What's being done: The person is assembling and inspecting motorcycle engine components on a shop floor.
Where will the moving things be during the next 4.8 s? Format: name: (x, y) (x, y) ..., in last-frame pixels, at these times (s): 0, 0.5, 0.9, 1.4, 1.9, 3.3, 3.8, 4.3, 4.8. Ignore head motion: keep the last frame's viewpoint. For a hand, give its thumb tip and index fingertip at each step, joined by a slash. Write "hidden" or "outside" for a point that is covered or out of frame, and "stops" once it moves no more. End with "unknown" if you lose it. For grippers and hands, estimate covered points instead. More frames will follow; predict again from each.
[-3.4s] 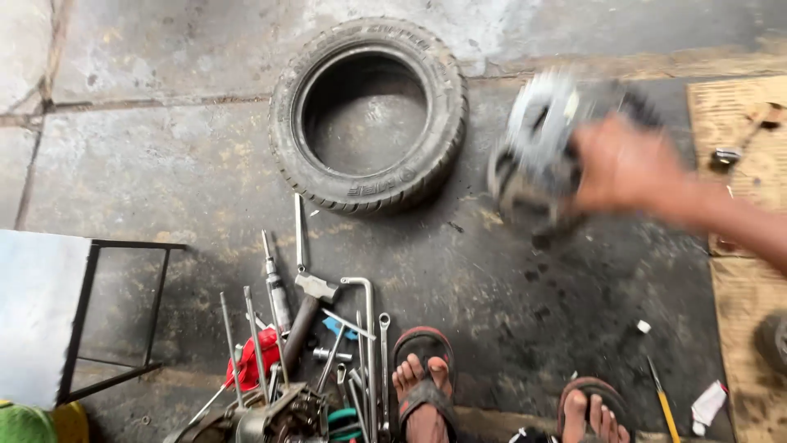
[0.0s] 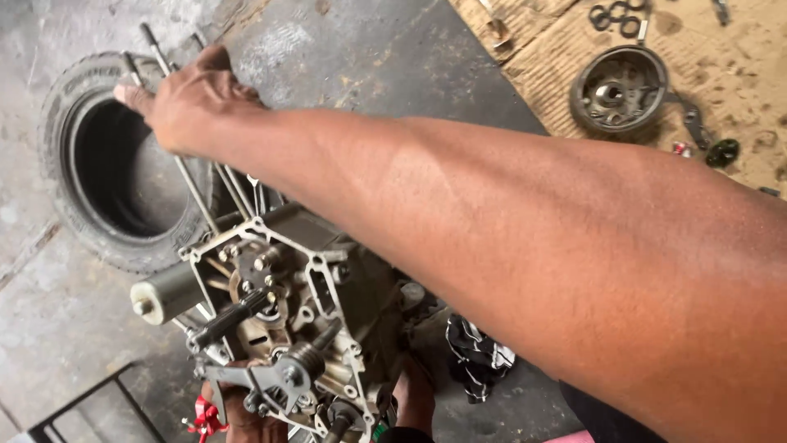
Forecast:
motorcycle engine crankcase with starter motor and long studs: (289, 322) (293, 327) (317, 310) (408, 316) (423, 311) (351, 258) (336, 244) (348, 261) (352, 245)
right hand: (123, 83)/(213, 73) (117, 93)/(206, 81) (103, 72)/(211, 51) (175, 90)/(280, 74) (208, 82)/(302, 108) (566, 151)/(548, 148) (472, 362)/(440, 372) (450, 367)/(443, 350) (462, 337)/(448, 318)

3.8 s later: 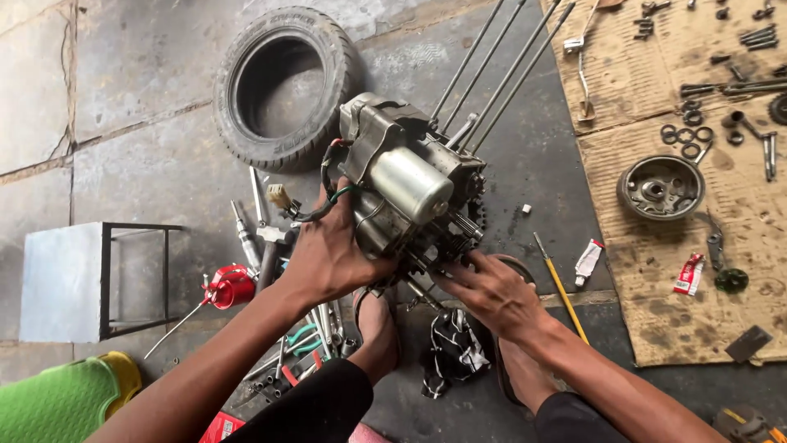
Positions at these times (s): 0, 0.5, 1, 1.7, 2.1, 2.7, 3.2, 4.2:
motorcycle engine crankcase with starter motor and long studs: (403, 185) (407, 196) (414, 190) (416, 191) (414, 190) (409, 189) (412, 181) (426, 146)
left hand: (395, 266)/(368, 190) (408, 309)/(360, 188) (420, 295)/(364, 185) (424, 294)/(363, 191) (423, 285)/(364, 192) (411, 297)/(366, 190) (400, 302)/(355, 186) (407, 281)/(346, 194)
right hand: (462, 287)/(438, 276) (448, 270)/(450, 254) (465, 262)/(462, 244) (473, 252)/(472, 253) (460, 260)/(468, 250) (457, 249)/(456, 228) (465, 241)/(455, 223) (458, 237)/(455, 235)

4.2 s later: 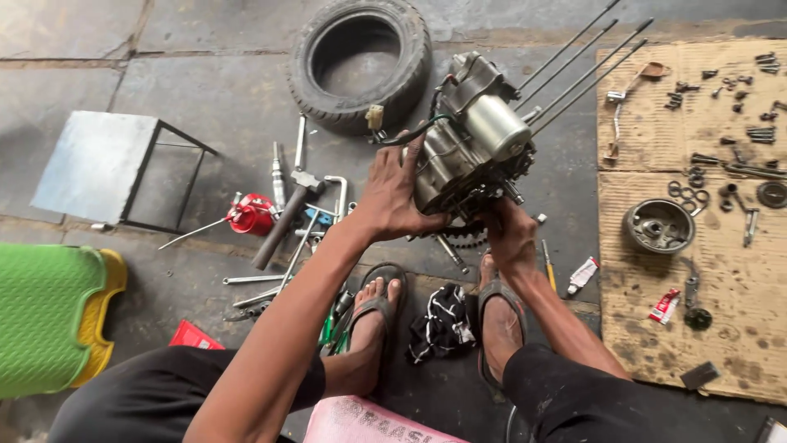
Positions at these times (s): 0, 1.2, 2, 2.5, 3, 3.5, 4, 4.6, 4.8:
motorcycle engine crankcase with starter motor and long studs: (471, 141) (470, 138) (473, 137) (472, 137) (468, 134) (461, 160) stops
black and white rag: (443, 324) (443, 324) (443, 324) (443, 324) (443, 324) (450, 319) (453, 320) (456, 321) (459, 324)
left hand: (442, 222)/(420, 128) (449, 202)/(424, 133) (452, 209)/(423, 133) (450, 205)/(424, 130) (457, 190)/(423, 128) (411, 289)/(400, 274) (412, 287)/(399, 285) (416, 285)/(406, 283) (418, 294)/(411, 280)
right hand: (488, 209)/(485, 207) (492, 183)/(498, 164) (487, 199)/(470, 184) (503, 200)/(495, 190) (508, 249)/(501, 256) (460, 317)/(450, 316) (438, 295)/(434, 287) (446, 317)/(446, 310) (446, 329)/(444, 315)

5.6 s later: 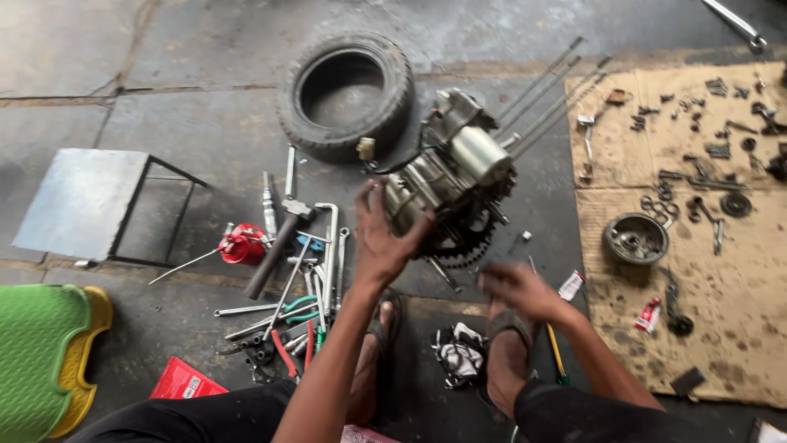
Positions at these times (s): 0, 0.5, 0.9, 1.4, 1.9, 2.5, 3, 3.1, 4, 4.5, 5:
left hand: (431, 220)/(385, 176) (432, 216)/(397, 168) (441, 215)/(404, 166) (442, 210)/(384, 168) (386, 311)/(377, 302) (391, 306)/(379, 304) (394, 305)/(381, 303) (395, 305)/(381, 302) (396, 305)/(384, 301) (398, 312)/(387, 299) (401, 316)/(400, 292)
right hand: (482, 287)/(474, 277) (466, 227)/(479, 207) (463, 229)/(485, 199) (478, 241)/(494, 213) (544, 257)/(545, 242) (530, 269)/(528, 255) (529, 266)/(527, 257) (529, 267)/(527, 258) (539, 255)/(534, 245) (547, 291)/(544, 270) (524, 329)/(516, 305)

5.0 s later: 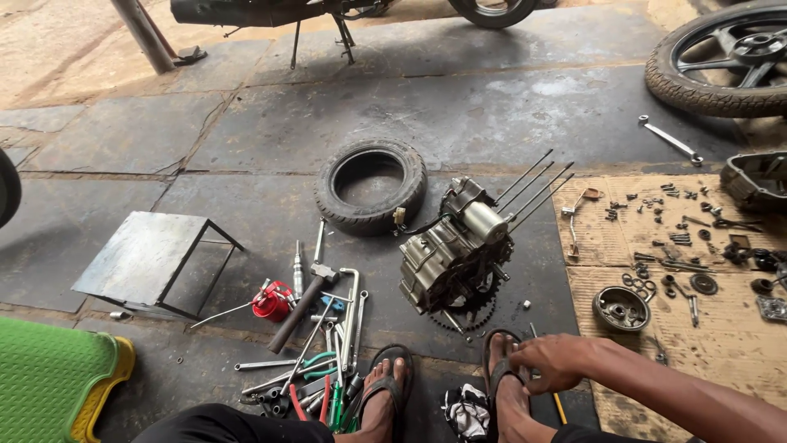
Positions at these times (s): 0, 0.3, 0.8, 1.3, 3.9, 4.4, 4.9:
motorcycle engine crankcase with starter motor and long studs: (456, 246) (456, 246) (456, 246) (456, 246) (456, 246) (450, 227) (448, 231)
left hand: (398, 382)/(399, 357) (401, 373)/(393, 355) (403, 375)/(398, 359) (398, 366)/(385, 358) unknown
right hand: (528, 392)/(518, 371) (525, 394)/(515, 375) (529, 405)/(521, 387) (523, 401)/(516, 385) (534, 350)/(529, 338) (487, 266)/(489, 249) (484, 264)/(472, 256)

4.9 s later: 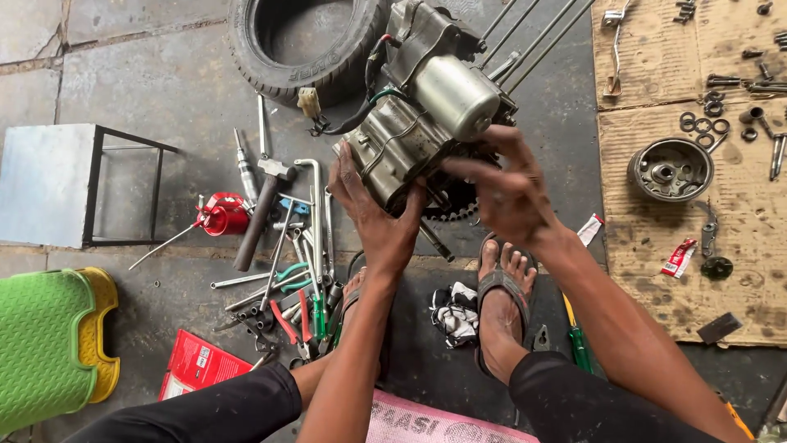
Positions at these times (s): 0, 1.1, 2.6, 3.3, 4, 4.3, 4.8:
motorcycle engine crankcase with starter motor and long studs: (421, 113) (423, 120) (431, 141) (426, 130) (421, 137) stops
left hand: (420, 183)/(342, 144) (423, 182)/(344, 135) (422, 188)/(341, 147) (416, 197)/(343, 145) (421, 202)/(350, 145) stops
right hand: (471, 162)/(450, 159) (444, 188)/(459, 163) (452, 206)/(456, 188) (447, 185)/(465, 155) (455, 198)/(497, 120) (450, 192)/(481, 123) (447, 193)/(484, 126)

